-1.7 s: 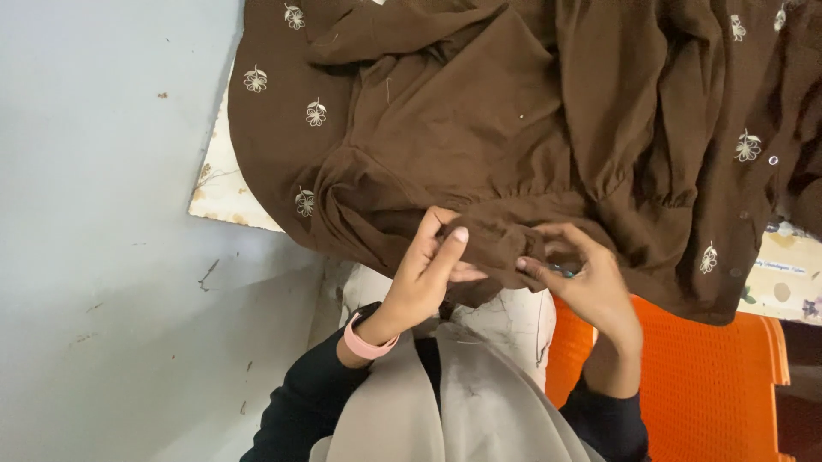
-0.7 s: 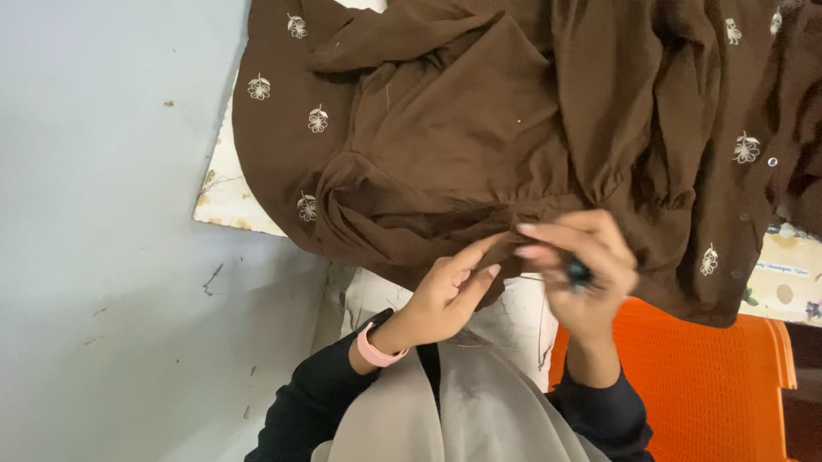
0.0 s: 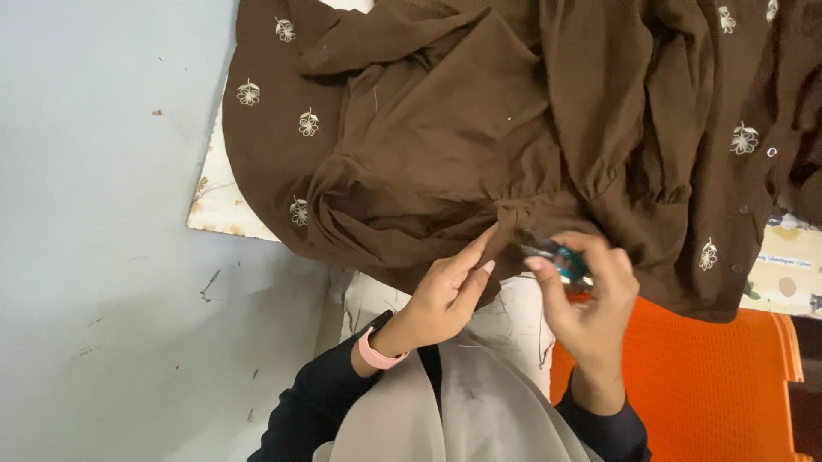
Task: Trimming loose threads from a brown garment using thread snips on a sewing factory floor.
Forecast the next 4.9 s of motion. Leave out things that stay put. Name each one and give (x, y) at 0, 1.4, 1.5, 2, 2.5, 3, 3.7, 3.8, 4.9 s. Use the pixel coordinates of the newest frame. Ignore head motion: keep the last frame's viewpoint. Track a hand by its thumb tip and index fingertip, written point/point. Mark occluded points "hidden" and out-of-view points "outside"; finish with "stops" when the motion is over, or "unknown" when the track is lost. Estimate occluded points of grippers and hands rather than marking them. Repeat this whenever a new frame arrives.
teal and black thread snips: (559, 258) (566, 294) (550, 266) (519, 254) (550, 246) (557, 251) (535, 277) (536, 270) (524, 285)
left hand: (487, 268)/(499, 222) (465, 247)/(405, 174) (468, 245)/(407, 172) (471, 250)/(424, 179) (444, 248)/(419, 190) (422, 274)/(400, 243) (480, 262)/(470, 239) (478, 262)/(469, 239) (488, 260)/(472, 228)
right hand: (531, 255)/(553, 241) (522, 283)/(532, 272) (518, 272)/(536, 248) (504, 256)/(513, 242) (508, 250)/(523, 226) (512, 250)/(525, 243) (497, 267)/(528, 251) (503, 268)/(531, 245) (514, 255)/(496, 263)

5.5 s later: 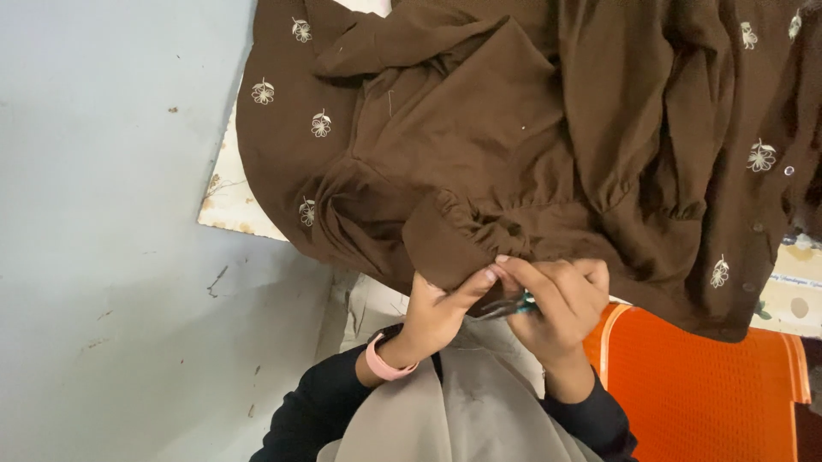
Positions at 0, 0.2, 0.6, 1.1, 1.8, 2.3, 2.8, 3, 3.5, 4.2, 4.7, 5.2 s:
teal and black thread snips: (512, 305) (562, 329) (512, 309) (650, 323) (507, 324) (601, 319) (525, 271) (511, 267) (507, 301) (564, 279) (544, 314) (577, 304)
left hand: (494, 270)/(494, 244) (478, 259)/(477, 237) (498, 272)/(496, 244) (482, 261)/(479, 232) (492, 282)/(494, 261) (484, 260)/(480, 225) (489, 277)/(495, 247) (494, 280)/(503, 252) (500, 293)/(506, 266) (467, 269)/(462, 239) (495, 285)/(491, 251) (466, 261)/(459, 225)
right hand: (504, 264)/(502, 265) (537, 298)/(530, 295) (505, 266)/(504, 267) (632, 290)/(615, 304) (509, 271)/(503, 273) (569, 282)/(573, 284) (507, 272)/(525, 257) (496, 269)/(510, 258) (491, 274)/(500, 271) (512, 269)/(520, 252) (506, 263)/(504, 265) (552, 274)/(545, 272)

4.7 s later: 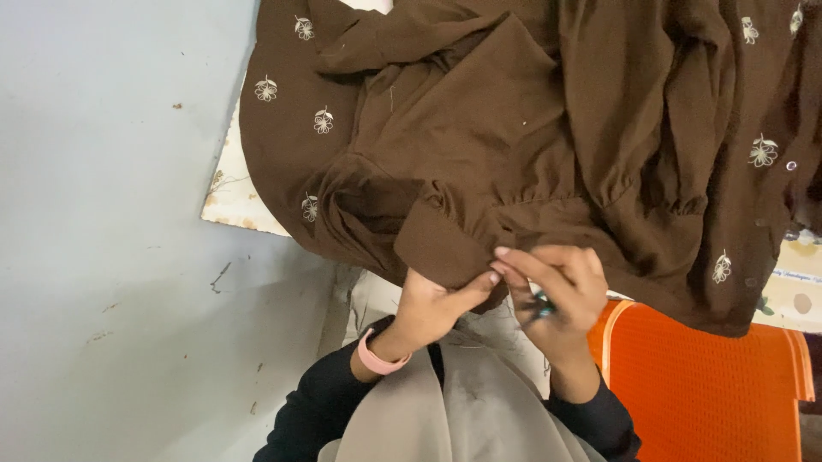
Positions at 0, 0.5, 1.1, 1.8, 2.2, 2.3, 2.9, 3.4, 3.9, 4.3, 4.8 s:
teal and black thread snips: (542, 304) (576, 295) (554, 305) (535, 264) (517, 262) (516, 271) (559, 270) (564, 250) (601, 271) (565, 285) (557, 280)
left hand: (494, 277)/(490, 244) (465, 253)/(458, 218) (468, 258)/(461, 223) (466, 260)/(453, 218) (482, 275)/(465, 234) (494, 295)/(487, 253) (456, 281)/(458, 240) (496, 287)/(498, 286) (477, 249)/(505, 250) (486, 261)/(507, 274) (508, 265)/(508, 259)
right hand: (504, 255)/(503, 256) (550, 264)/(544, 264) (531, 270)/(525, 268) (511, 262)/(523, 247) (511, 272)/(508, 253) (491, 275)/(498, 265) (523, 260)/(523, 256) (527, 239)/(535, 233) (554, 243)/(562, 235) (523, 261)/(531, 255) (528, 284)/(546, 260)

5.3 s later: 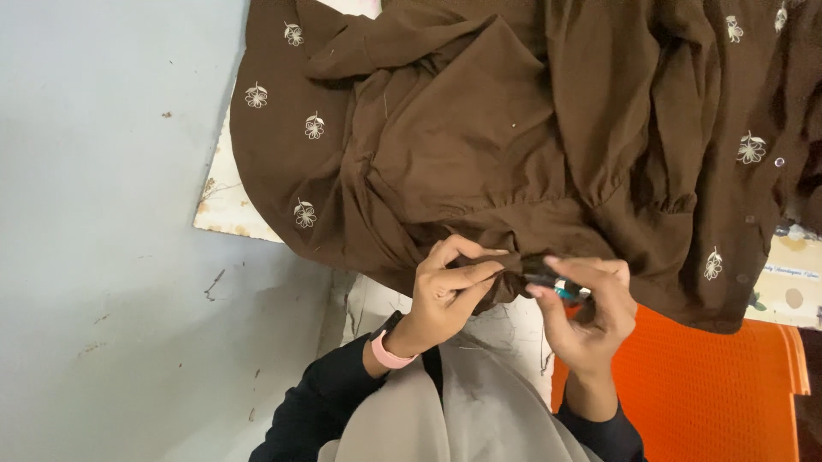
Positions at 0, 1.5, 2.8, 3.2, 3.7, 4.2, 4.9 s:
teal and black thread snips: (560, 286) (535, 264) (531, 249) (490, 213) (494, 239) (543, 231) (512, 246)
left hand: (498, 272)/(505, 268) (495, 262)/(512, 246) (430, 234)/(448, 207) (374, 230)/(404, 224) (422, 263)/(404, 237) (359, 245)/(389, 206) (428, 257)/(429, 226)
right hand: (527, 283)/(549, 267) (522, 259)/(534, 251) (489, 271)/(499, 236) (474, 225)/(480, 207) (454, 233)/(461, 235) (486, 217)/(505, 214) (465, 238)/(477, 229)

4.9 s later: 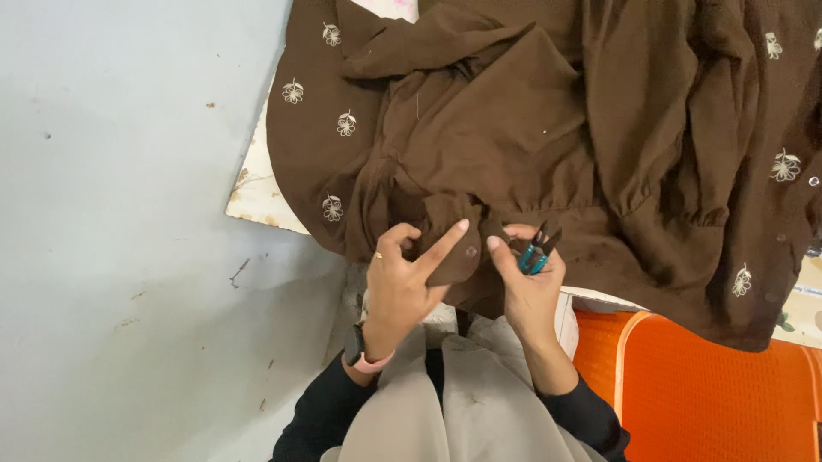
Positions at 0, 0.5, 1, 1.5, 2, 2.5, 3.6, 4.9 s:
brown garment with embroidered flowers: (538, 146) (539, 147) (538, 148) (540, 151) (543, 153) (542, 159) (546, 157) (513, 158)
teal and black thread snips: (537, 253) (494, 280) (470, 288) (474, 292) (450, 320) (446, 363) (779, 332) (542, 322)
left hand: (452, 259)/(456, 227) (443, 260)/(436, 240) (435, 276)/(422, 259) (437, 281)/(426, 257) (444, 293)/(451, 272) (442, 323)/(426, 323) (287, 213)/(288, 164) (314, 182)/(312, 181)
right hand: (489, 242)/(502, 233) (454, 253)/(457, 248) (458, 267)/(447, 266) (476, 277)/(457, 267) (462, 285)/(450, 282) (447, 316)/(439, 307) (749, 289)/(747, 311) (524, 324)/(511, 298)

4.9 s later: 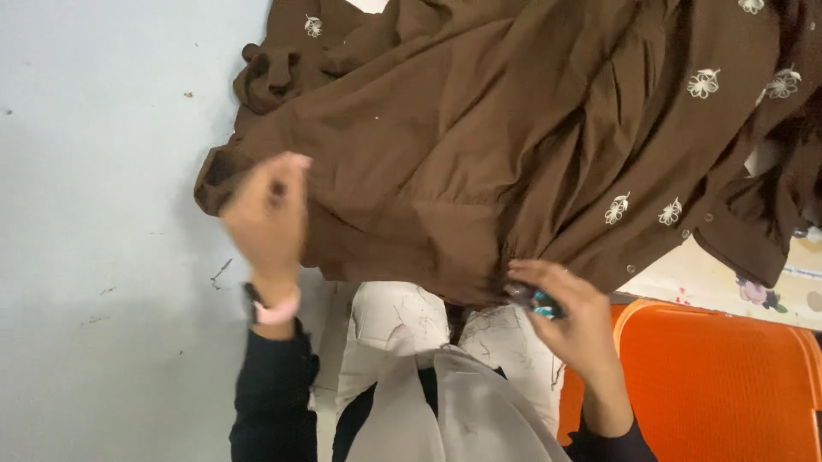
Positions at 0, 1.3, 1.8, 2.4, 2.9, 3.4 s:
brown garment with embroidered flowers: (501, 135) (522, 143) (523, 138) (519, 146) stops
teal and black thread snips: (537, 302) (570, 241) (567, 238) (607, 250) (536, 277) (537, 244)
left hand: (299, 163)/(296, 161) (523, 147)/(519, 148) (399, 87)/(383, 74) (517, 168)/(512, 148) (440, 203)/(432, 201) (423, 218)/(418, 216)
right hand: (519, 305)/(505, 278) (547, 224)/(549, 225) (548, 223)/(544, 224) (587, 220)/(584, 212) (529, 272)/(520, 255) (520, 231)/(519, 228)

